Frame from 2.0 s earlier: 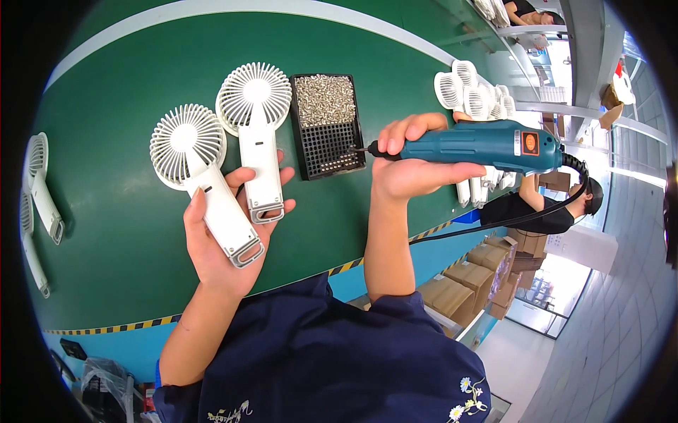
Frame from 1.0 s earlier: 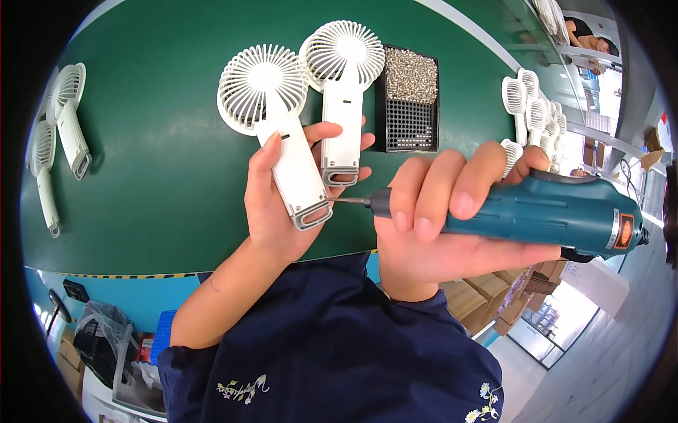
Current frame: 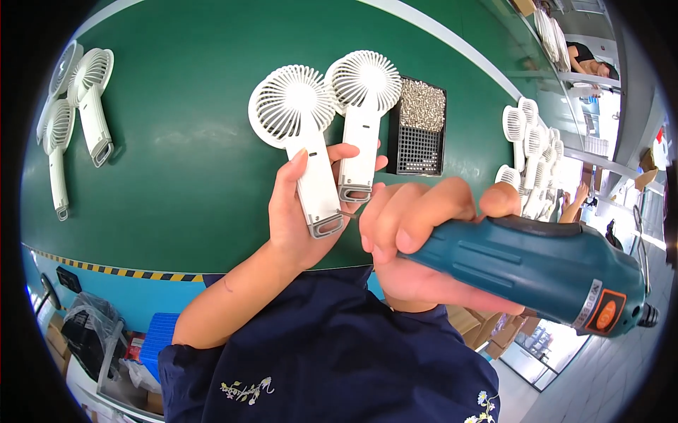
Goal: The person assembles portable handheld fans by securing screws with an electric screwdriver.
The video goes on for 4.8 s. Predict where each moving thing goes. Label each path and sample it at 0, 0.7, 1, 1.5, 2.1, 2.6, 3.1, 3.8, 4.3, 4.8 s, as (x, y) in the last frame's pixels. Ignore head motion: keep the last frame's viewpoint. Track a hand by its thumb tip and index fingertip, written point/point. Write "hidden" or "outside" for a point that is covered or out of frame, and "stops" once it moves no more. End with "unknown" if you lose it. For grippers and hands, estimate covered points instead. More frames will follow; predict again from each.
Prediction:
teal electric screwdriver: (514, 261) (514, 258) (519, 256) (408, 204) (396, 209) (412, 207) (407, 192) (395, 221) (400, 204) (483, 236)
white handheld fan: (303, 140) (301, 141) (302, 140) (292, 144) (284, 143) (291, 163) (270, 161) (267, 154) (312, 180) (344, 145)
white handheld fan: (362, 116) (362, 118) (362, 117) (361, 109) (351, 107) (365, 120) (334, 133) (332, 132) (366, 150) (479, 181)
left hand: (297, 146)/(359, 144) (292, 146)/(358, 144) (292, 146)/(355, 144) (317, 163)/(350, 153) (312, 168)/(340, 140) (315, 186)/(359, 155) (300, 181)/(347, 142) (290, 184)/(338, 142) (336, 230)/(376, 189) (358, 193)/(367, 168)
right hand: (526, 312)/(502, 187) (526, 308)/(509, 186) (515, 294)/(500, 193) (350, 238)/(368, 211) (336, 233)/(346, 219) (365, 217)/(372, 205) (353, 210)/(361, 200) (338, 229)/(356, 208) (362, 226)/(365, 207) (472, 228)/(467, 219)

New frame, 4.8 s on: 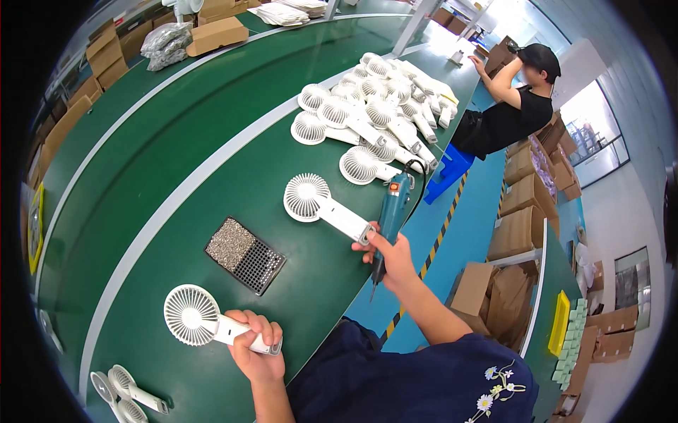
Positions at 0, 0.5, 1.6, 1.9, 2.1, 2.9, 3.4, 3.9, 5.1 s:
teal electric screwdriver: (391, 220) (402, 256) (331, 354) (321, 350) (318, 347) (335, 311) (292, 321) (301, 314) (308, 311)
white handheld fan: (217, 326) (215, 312) (226, 334) (223, 336) (224, 336) (212, 346) (204, 345) (208, 333) (204, 325)
white handheld fan: (326, 209) (333, 178) stops
left hand: (251, 333)/(241, 318) (218, 316)/(234, 298) (225, 337)/(246, 325) (220, 342)/(243, 330) (221, 342)/(244, 330) (218, 345)/(234, 334) (203, 339)/(216, 339) (214, 326)/(228, 326) (212, 324)/(233, 319)
right hand: (371, 232)/(367, 226) (436, 256)/(386, 231) (377, 366)/(306, 329) (367, 363)/(291, 316) (363, 358)/(287, 318) (323, 362)/(297, 303) (276, 360)/(274, 345) (282, 350)/(282, 333) (282, 344)/(287, 331)

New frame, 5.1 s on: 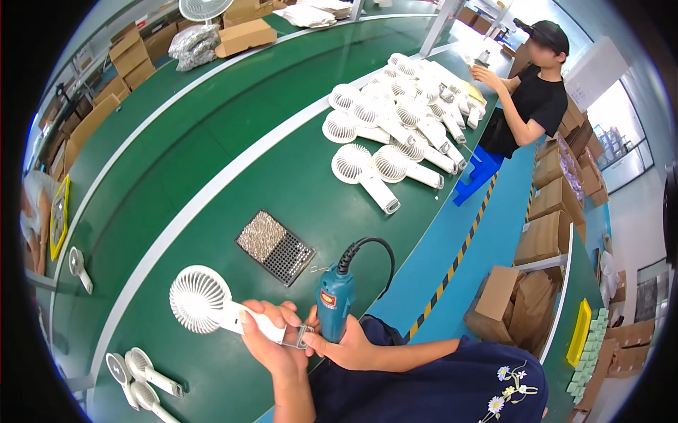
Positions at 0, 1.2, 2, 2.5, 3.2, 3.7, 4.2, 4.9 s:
teal electric screwdriver: (334, 305) (477, 97) (532, 184) (426, 224) (336, 182) (331, 194) (294, 253) (325, 237)
white handheld fan: (79, 269) (79, 269) (92, 247) (128, 249) (231, 319) (229, 329) (230, 327) (232, 334)
left hand: (238, 312)/(259, 309) (331, 350)/(317, 321) (110, 250)/(91, 265) (131, 271)/(139, 253) (256, 322)/(258, 311) (272, 322)/(260, 320) (280, 324)/(259, 310) (281, 320)/(264, 312)
right hand: (305, 336)/(311, 324) (461, 97)/(461, 100) (529, 180)/(519, 161) (463, 253)/(396, 204) (370, 192)/(305, 165) (376, 193)/(304, 173) (348, 238)/(255, 232) (376, 225)/(286, 214)

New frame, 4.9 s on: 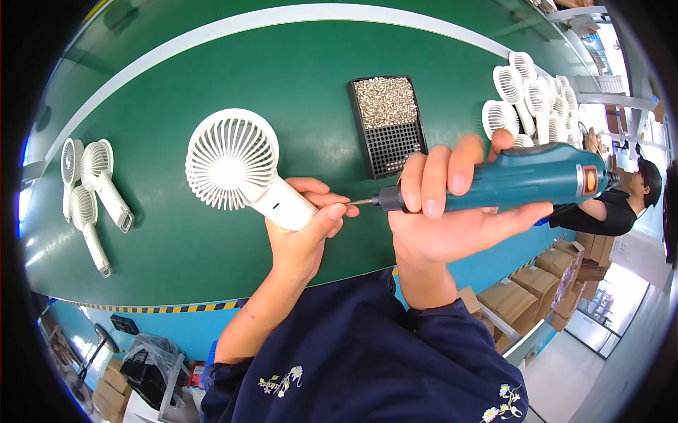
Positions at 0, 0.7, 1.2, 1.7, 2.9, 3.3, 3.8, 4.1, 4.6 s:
teal electric screwdriver: (509, 182) (490, 242) (487, 242) (486, 245) (538, 178) (517, 182) (510, 195) (495, 212) (482, 207)
white handheld fan: (260, 185) (260, 173) (260, 173) (264, 170) (267, 170) (268, 175) (254, 181) (253, 189) (254, 192)
left hand: (339, 208)/(319, 182) (275, 178)/(311, 179) (273, 177)/(311, 180) (271, 177)/(309, 179) (318, 193)/(312, 187) (344, 196)/(324, 176) (331, 200)/(309, 180) (311, 190)/(297, 177) (310, 189)/(301, 178)
right hand: (547, 217)/(513, 127) (513, 294)/(462, 190) (510, 296)/(436, 188) (516, 297)/(456, 187) (559, 224)/(545, 121) (563, 226)/(536, 129) (554, 235)/(532, 139) (533, 251)/(514, 164) (522, 244)/(506, 166)

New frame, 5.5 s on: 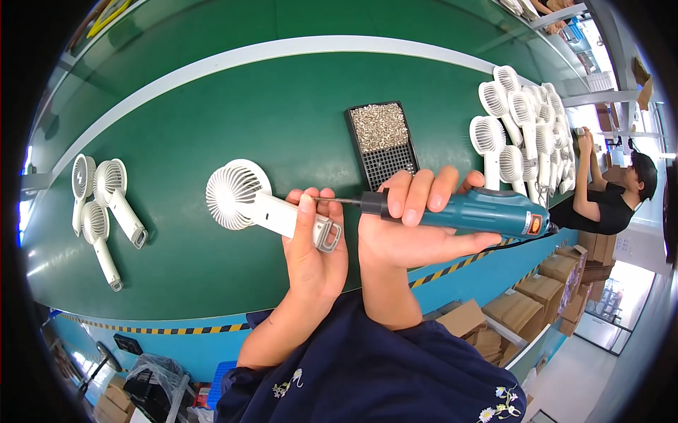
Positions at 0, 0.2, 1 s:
teal electric screwdriver: (466, 210) (465, 208) (465, 275)
white handheld fan: (265, 208) (266, 209) (271, 190)
left hand: (303, 200)/(299, 194) (305, 200)/(301, 194) (267, 205)/(309, 200)
right hand: (498, 242)/(487, 172) (497, 240)/(484, 170) (498, 318)/(434, 236)

